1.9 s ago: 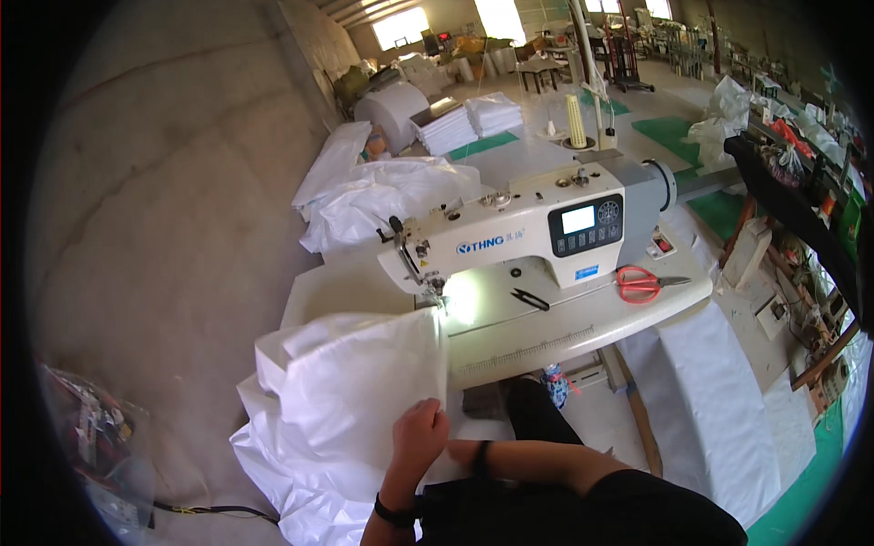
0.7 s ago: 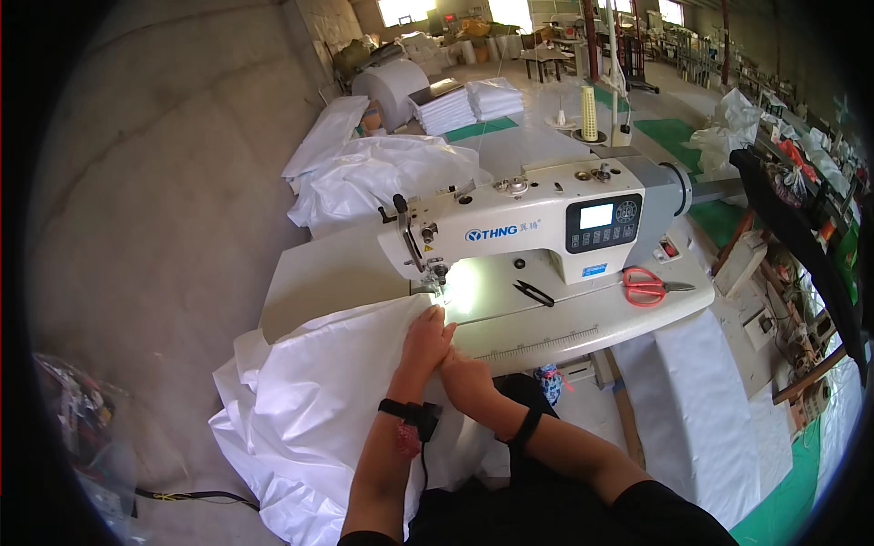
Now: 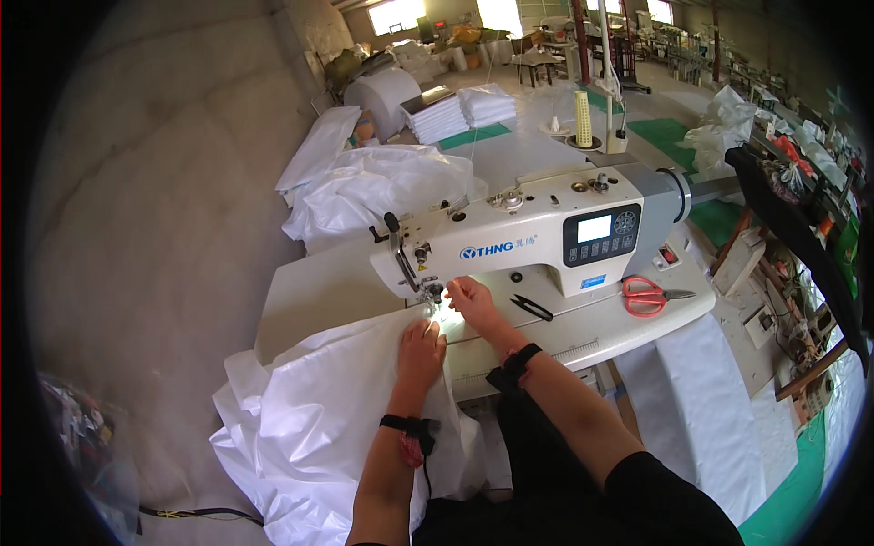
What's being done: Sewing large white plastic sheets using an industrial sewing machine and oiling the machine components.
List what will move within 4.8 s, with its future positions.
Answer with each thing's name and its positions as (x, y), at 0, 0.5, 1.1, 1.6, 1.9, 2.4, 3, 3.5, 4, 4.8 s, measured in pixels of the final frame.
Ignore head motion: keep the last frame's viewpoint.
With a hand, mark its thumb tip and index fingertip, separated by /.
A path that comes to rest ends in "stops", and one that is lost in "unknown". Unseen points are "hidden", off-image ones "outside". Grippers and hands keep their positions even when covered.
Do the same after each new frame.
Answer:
large white plastic sheet: (325, 416) (327, 414) (323, 420) (314, 414) (338, 393) (326, 358) (328, 373) (324, 433) (334, 448) (327, 463)
left hand: (442, 339)/(436, 325) (442, 337)/(437, 323) (437, 346)/(434, 331) (429, 335)/(425, 324) (372, 415)/(357, 399) (335, 348)/(332, 329) (337, 350)/(334, 329) (382, 410)/(361, 390) (407, 459)/(386, 442) (368, 516)/(344, 499)
right hand: (449, 284)/(446, 288) (449, 282)/(449, 284) (452, 347)/(444, 337) (457, 400)/(457, 396) (454, 421)/(451, 410) (409, 419)/(404, 410) (408, 496)/(396, 497) (403, 459)/(399, 460) (442, 488)/(442, 494) (423, 485)/(435, 489)

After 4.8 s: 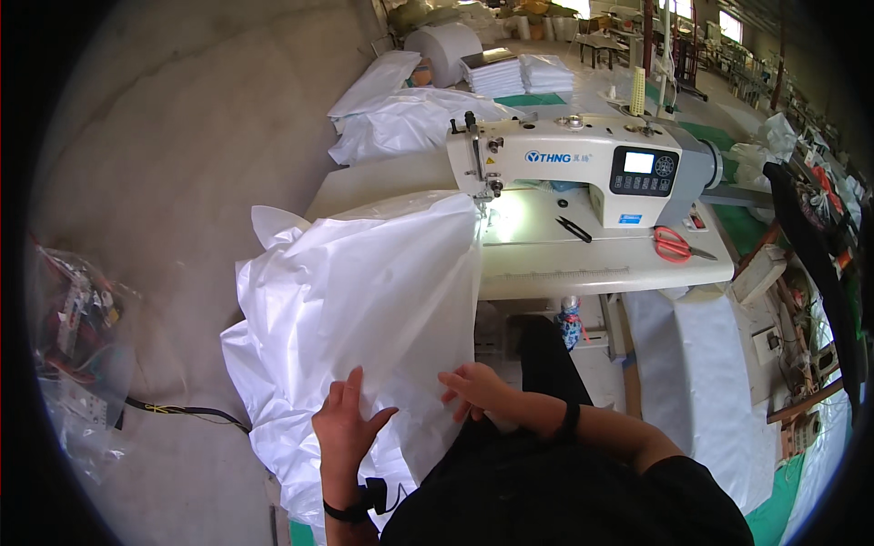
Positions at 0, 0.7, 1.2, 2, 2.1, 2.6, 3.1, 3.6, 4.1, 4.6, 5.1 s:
large white plastic sheet: (352, 339) (356, 338) (356, 329) (352, 321) (351, 319) (359, 321) (360, 305) (363, 285) (361, 275) (366, 281) (361, 253)
left hand: (379, 404)/(362, 376) (437, 385)/(433, 380) (457, 379)/(453, 376) (448, 373)/(442, 375) (456, 380)/(450, 386) (490, 387)/(480, 390) (483, 351)/(477, 353) (476, 310)/(474, 309) (443, 277)/(438, 271) (380, 272)/(370, 255) (371, 237)/(369, 224)
right hand: (442, 380)/(451, 391) (431, 408)/(426, 409) (449, 401)/(454, 400) (415, 386)/(410, 383) (427, 380)/(425, 375) (481, 268)/(490, 258) (484, 296)/(491, 270) (481, 278)/(489, 258) (481, 248)/(485, 240) (454, 350)/(455, 344) (392, 301)/(392, 290)

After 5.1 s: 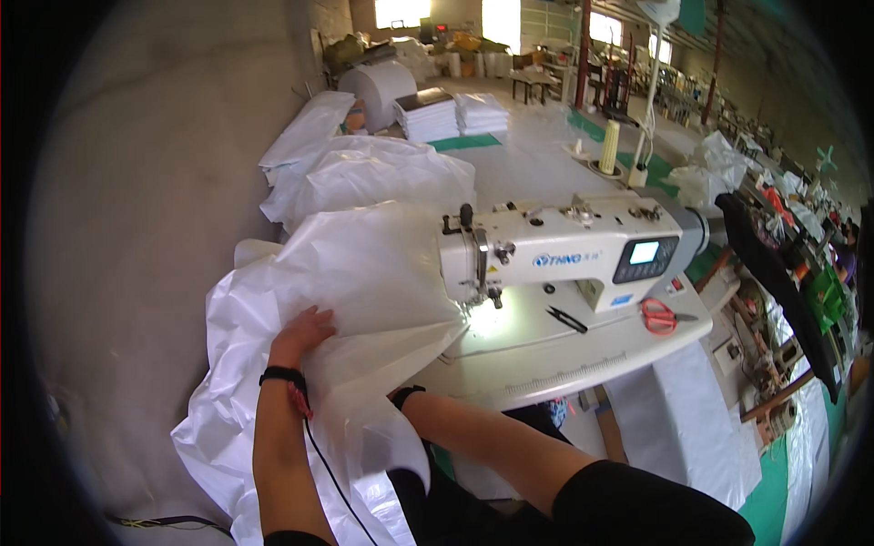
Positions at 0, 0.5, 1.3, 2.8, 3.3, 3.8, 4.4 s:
large white plastic sheet: (325, 352) (338, 396) (333, 435) (367, 417) (363, 432) (371, 436) (357, 447)
left hand: (334, 332)/(328, 313) (322, 410)/(307, 385) (370, 522)/(363, 513) (401, 520)/(378, 496) (399, 523)/(405, 511) outside/(432, 542) (461, 519)/(452, 511)
right hand: (371, 408)/(366, 392) (466, 514)/(441, 499) (470, 518)/(467, 527) (353, 545)/(337, 534) (443, 458)/(447, 446) outside (485, 499)/(492, 496)

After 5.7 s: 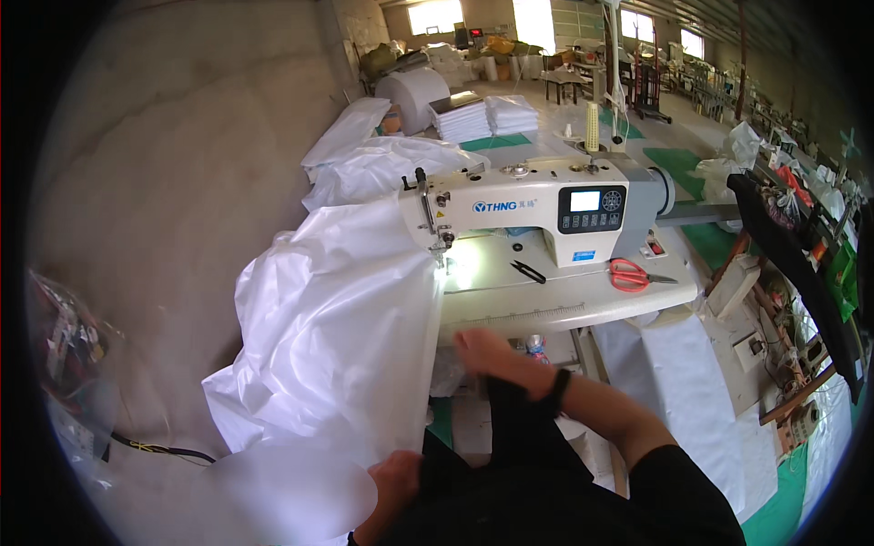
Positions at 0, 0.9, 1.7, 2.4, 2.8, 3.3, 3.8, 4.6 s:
large white plastic sheet: (335, 348) (336, 324) (341, 316) (330, 317) (333, 322) (336, 320) (338, 318) (331, 323)
left hand: (417, 461)/(417, 467) (431, 428)/(420, 435) (445, 379)/(440, 381) (438, 325)/(434, 326) (369, 327)/(359, 314) (356, 299)/(348, 286) (354, 290)/(346, 279) (352, 290)/(344, 280)
right hand: (454, 342)/(466, 349) (442, 336)/(450, 312) (444, 344)/(454, 316) (437, 298)/(448, 283) (449, 322)/(455, 301) (444, 306)/(448, 286) (444, 297)/(445, 288) (444, 294)/(445, 289)

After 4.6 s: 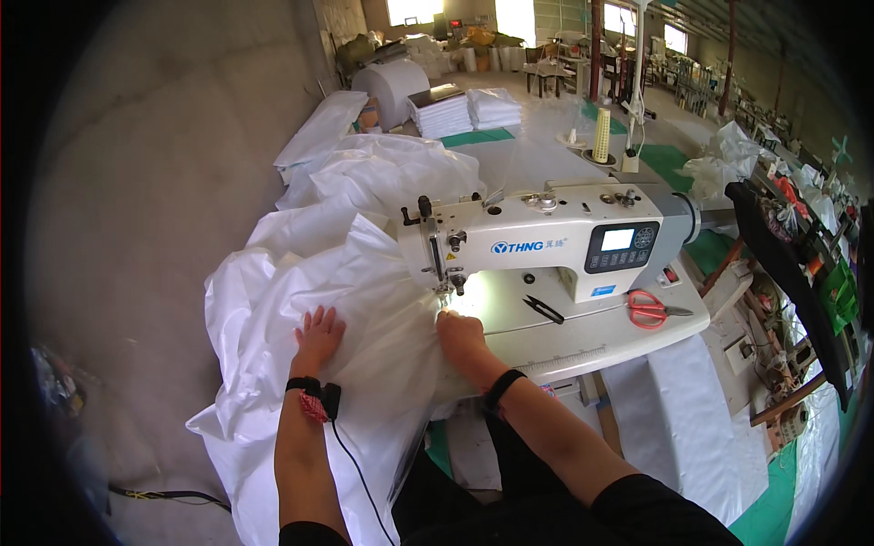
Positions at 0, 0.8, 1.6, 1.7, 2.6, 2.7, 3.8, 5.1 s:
large white plastic sheet: (321, 366) (319, 381) (308, 382) (308, 382) (316, 381) (319, 385) (327, 353) (323, 397)
left hand: (341, 324)/(330, 310) (443, 495)/(441, 485) (442, 462)/(440, 450) (441, 459)/(438, 446) (412, 492)/(408, 481) (411, 495)/(407, 484) (379, 455)/(374, 444) (319, 403)/(296, 373)
right hand: (447, 329)/(447, 322) (405, 429)/(395, 421) (389, 492)/(369, 489) (392, 498)/(374, 492) (432, 498)/(420, 488) (449, 498)/(433, 486) (415, 479)/(400, 462) (396, 416)/(396, 420)

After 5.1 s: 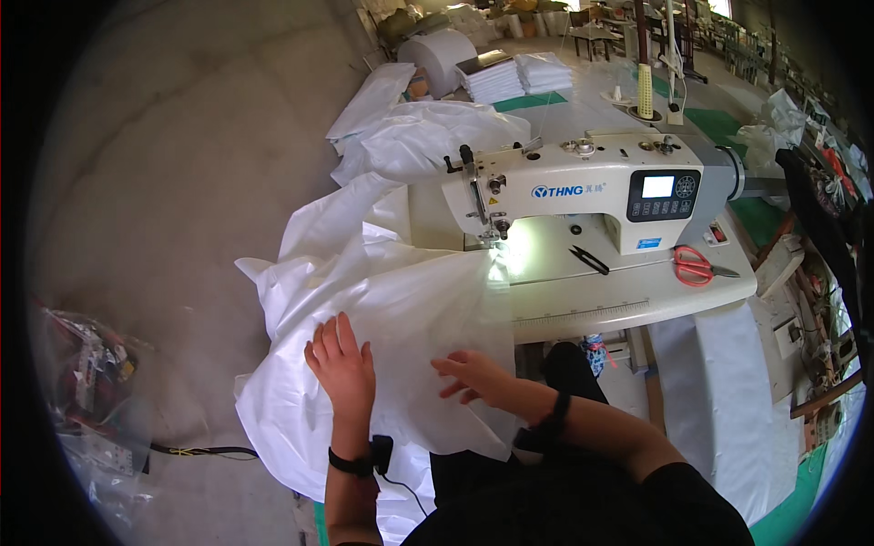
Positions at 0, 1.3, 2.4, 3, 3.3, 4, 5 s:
large white plastic sheet: (369, 341) (386, 344) (385, 343) (375, 335) (369, 328) stops
left hand: (365, 347)/(343, 316) (467, 394)/(463, 394) (482, 398)/(481, 390) (399, 294)/(389, 289) (486, 260)/(483, 261) (489, 269)/(490, 262) (495, 276)/(498, 263)
right hand: (439, 362)/(439, 368) (459, 427)/(461, 430) (488, 357)/(483, 363) (480, 362)/(473, 372) (476, 369)/(472, 383) (501, 259)/(509, 260) (512, 259)/(520, 253)

